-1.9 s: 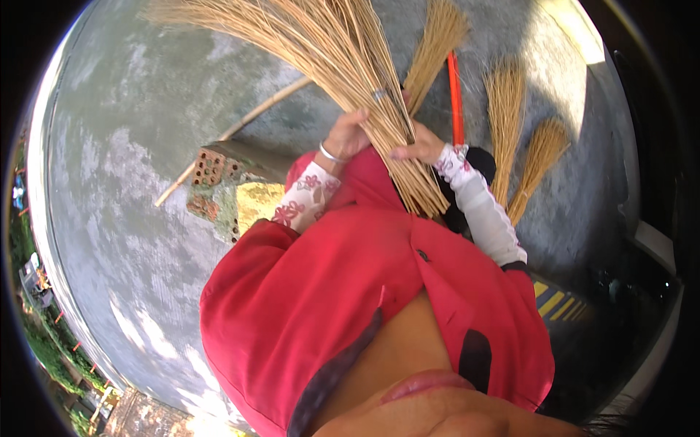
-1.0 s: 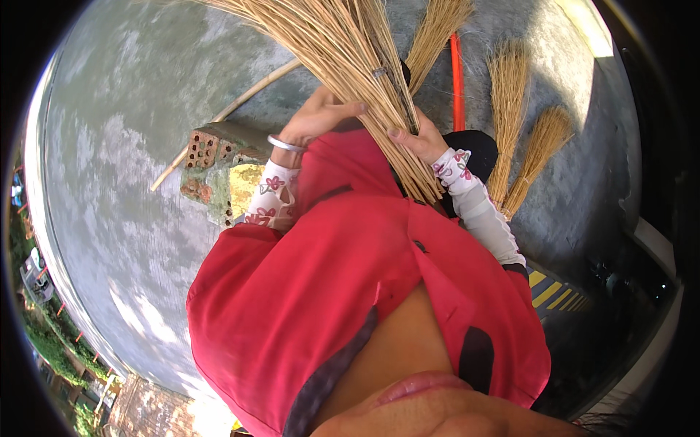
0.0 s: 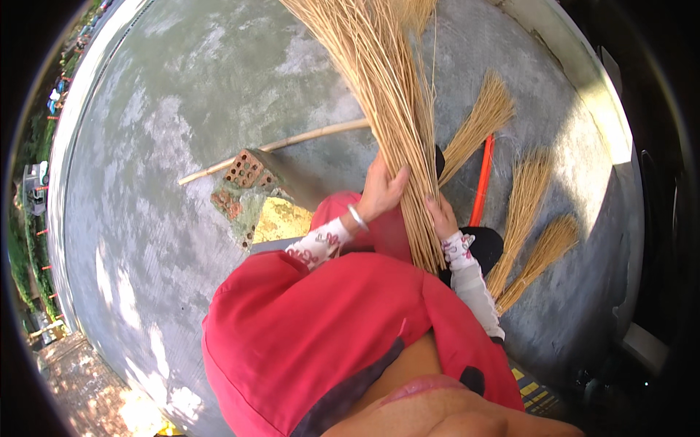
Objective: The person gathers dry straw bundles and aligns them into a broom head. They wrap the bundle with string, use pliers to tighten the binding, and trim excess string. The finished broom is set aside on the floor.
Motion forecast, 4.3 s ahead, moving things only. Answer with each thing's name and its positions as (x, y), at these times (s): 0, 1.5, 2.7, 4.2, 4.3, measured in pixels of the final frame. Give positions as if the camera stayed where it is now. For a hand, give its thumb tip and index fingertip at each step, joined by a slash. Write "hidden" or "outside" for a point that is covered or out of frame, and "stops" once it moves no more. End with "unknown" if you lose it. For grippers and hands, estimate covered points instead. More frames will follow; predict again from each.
straw broom with bamboo handle: (407, 153) (450, 143) (450, 137) (452, 104) (468, 98)
small loose straw bundle: (385, 126) (277, 101) (432, 111) hidden hidden
left hand: (403, 165)/(400, 145) (296, 117)/(288, 103) (438, 146)/(440, 136) (471, 124)/(461, 111) (488, 119)/(476, 104)
right hand: (425, 196)/(421, 184) (449, 193)/(445, 180) (455, 189)/(456, 170) (458, 172)/(440, 166) (475, 168)/(454, 162)

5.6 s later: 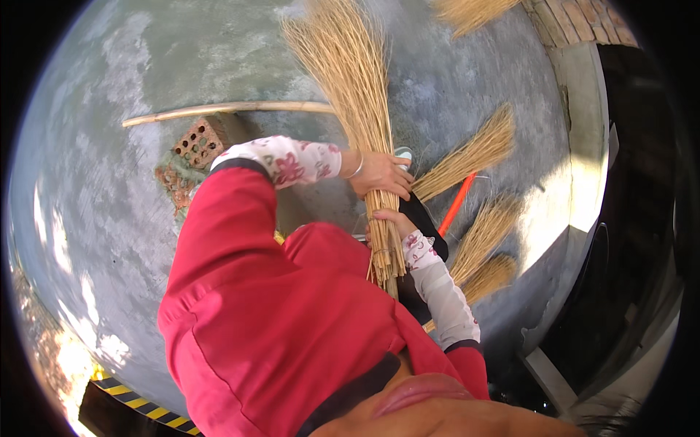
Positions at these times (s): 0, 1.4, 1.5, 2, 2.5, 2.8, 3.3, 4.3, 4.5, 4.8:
straw broom with bamboo handle: (375, 147) (426, 199) (438, 226) (408, 251) (397, 243) (402, 261) (379, 293) (390, 258) (382, 262) (393, 247)
left hand: (367, 196)/(405, 197) (421, 237)/(446, 232) (428, 256)/(450, 249) (414, 291)/(426, 277) (397, 280)/(409, 266) (393, 289)/(407, 275) (381, 308)/(382, 298) (401, 309)/(408, 292) (401, 303)/(410, 294) (404, 296)/(413, 286)
right hand: (375, 212)/(368, 219) (422, 261)/(418, 249) (430, 281)/(427, 269) (413, 304)/(421, 285) (422, 309)/(437, 305) (417, 318)/(411, 290) (424, 310)/(424, 293) (432, 313)/(429, 289) (433, 317)/(425, 294) (443, 304)/(432, 284)

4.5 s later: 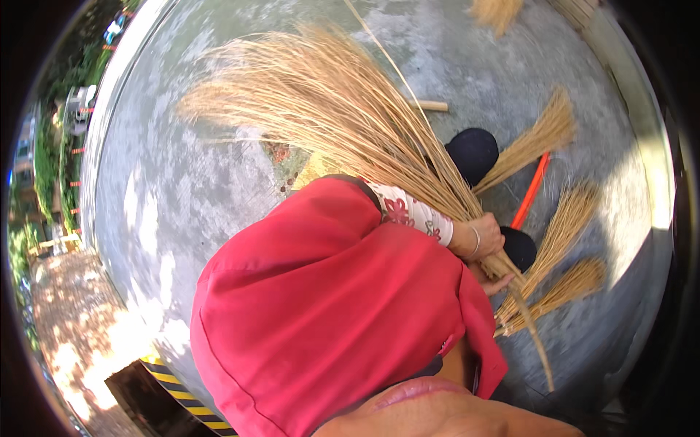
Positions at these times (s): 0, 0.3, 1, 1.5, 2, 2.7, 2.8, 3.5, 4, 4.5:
straw broom with bamboo handle: (459, 208) (469, 195) (471, 170) (486, 180) (496, 161) (467, 174) (467, 175) (458, 183) (468, 207) (470, 211)
left hand: (479, 250)/(489, 239) (483, 243)/(492, 233) (482, 239)/(492, 233) (494, 229)/(506, 221) (494, 224)/(507, 222) (488, 215)/(497, 211) (483, 214)/(494, 211) (467, 225)/(478, 215) (467, 213)/(473, 210) (468, 215)/(473, 214)
right hand: (515, 273)/(507, 254) (525, 259)/(513, 244) (488, 255)/(508, 228) (497, 247)/(502, 234) (500, 235)/(525, 219) (493, 243)/(508, 228) (490, 239)/(506, 229) (482, 251)/(499, 233) (479, 255)/(478, 259) (492, 243)/(501, 245)

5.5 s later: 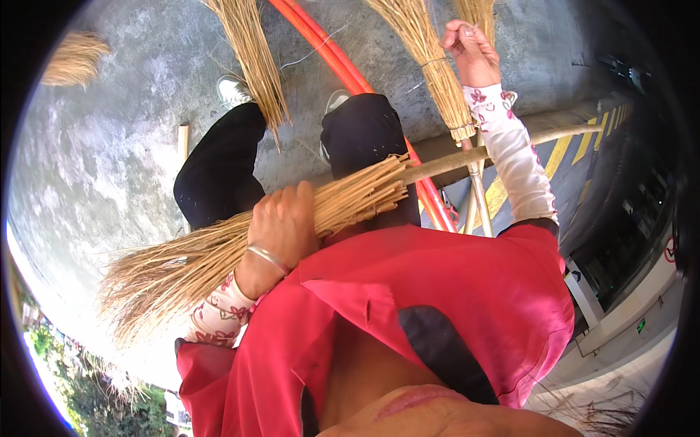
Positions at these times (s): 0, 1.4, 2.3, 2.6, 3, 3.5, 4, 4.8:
straw broom with bamboo handle: (279, 224) (250, 202) (259, 199) (264, 214) (263, 212) (268, 230) (277, 238) (264, 226)
left hand: (316, 216)/(303, 205) (319, 204)/(306, 177) (312, 210)/(299, 178) (304, 216)/(302, 181) (289, 215)/(308, 183) (294, 225)/(309, 197) (322, 235)/(308, 190) (291, 213)/(283, 193)
right hand: (461, 28)/(446, 22) (337, 303)/(302, 308) (412, 58)/(403, 48) (431, 124)/(425, 115) (361, 188)/(339, 168) (333, 196)/(316, 178) (339, 193)/(327, 179) (266, 163)/(264, 164)

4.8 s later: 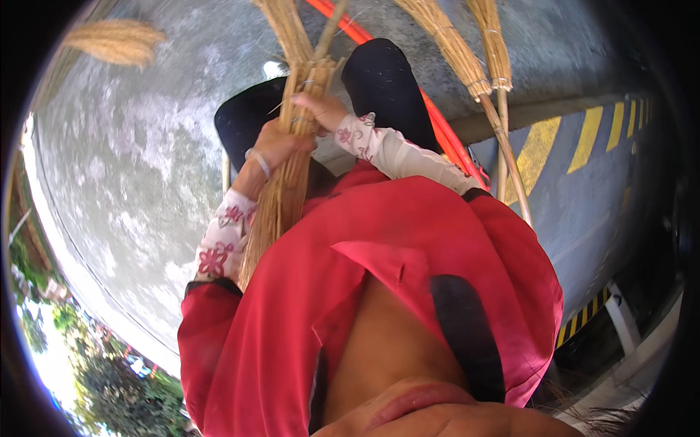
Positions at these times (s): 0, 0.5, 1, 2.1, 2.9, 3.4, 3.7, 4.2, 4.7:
straw broom with bamboo handle: (290, 158) (307, 152) (302, 142) (307, 109) (298, 130) (309, 144) (305, 149) (306, 152) (310, 152)
piece of binding wire: hidden hidden hidden hidden (354, 104) (353, 119) (342, 94) (338, 89) (333, 85)
left hand: (315, 143)/(310, 131) (323, 125)/(295, 106) (330, 136)/(296, 91) (313, 133)/(299, 84) (298, 96)/(275, 73) (312, 94)/(283, 88) (325, 103)/(307, 101) (331, 134)/(325, 121) (336, 138)/(331, 129)
right hand: (295, 97)/(295, 106) (319, 108)/(314, 117) (401, 123)/(386, 120) (422, 86)/(418, 84) (403, 82)/(386, 90) (373, 116)/(372, 126) (356, 95)/(351, 108) (365, 88)/(356, 99) (358, 91)/(343, 96)

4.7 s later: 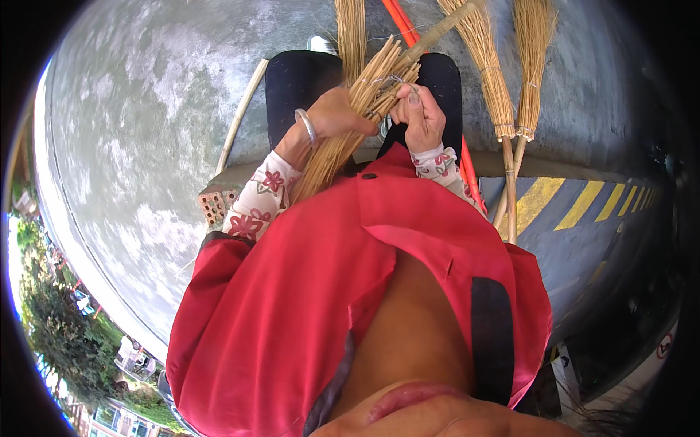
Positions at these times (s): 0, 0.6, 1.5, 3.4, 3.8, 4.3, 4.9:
straw broom with bamboo handle: (341, 133) (330, 123) (342, 132) (331, 158) (344, 158) (328, 150) (325, 158)
piece of binding wire: (392, 80) (419, 126) (426, 137) hidden hidden hidden hidden
red-handled pliers: hidden hidden hidden hidden (479, 201) (479, 201) (529, 225)
left hand: (372, 129)/(368, 119) (380, 134)/(378, 109) (391, 136)/(396, 118) (369, 179)/(373, 154) (364, 178)/(377, 162) (366, 168)/(374, 141) (374, 175)/(389, 139)
right hand: (414, 94)/(396, 93) (426, 137)/(417, 127) (443, 151)/(435, 140) (482, 176)/(488, 168) (479, 232)/(485, 229) (474, 210)/(489, 197) (516, 217)/(515, 215)

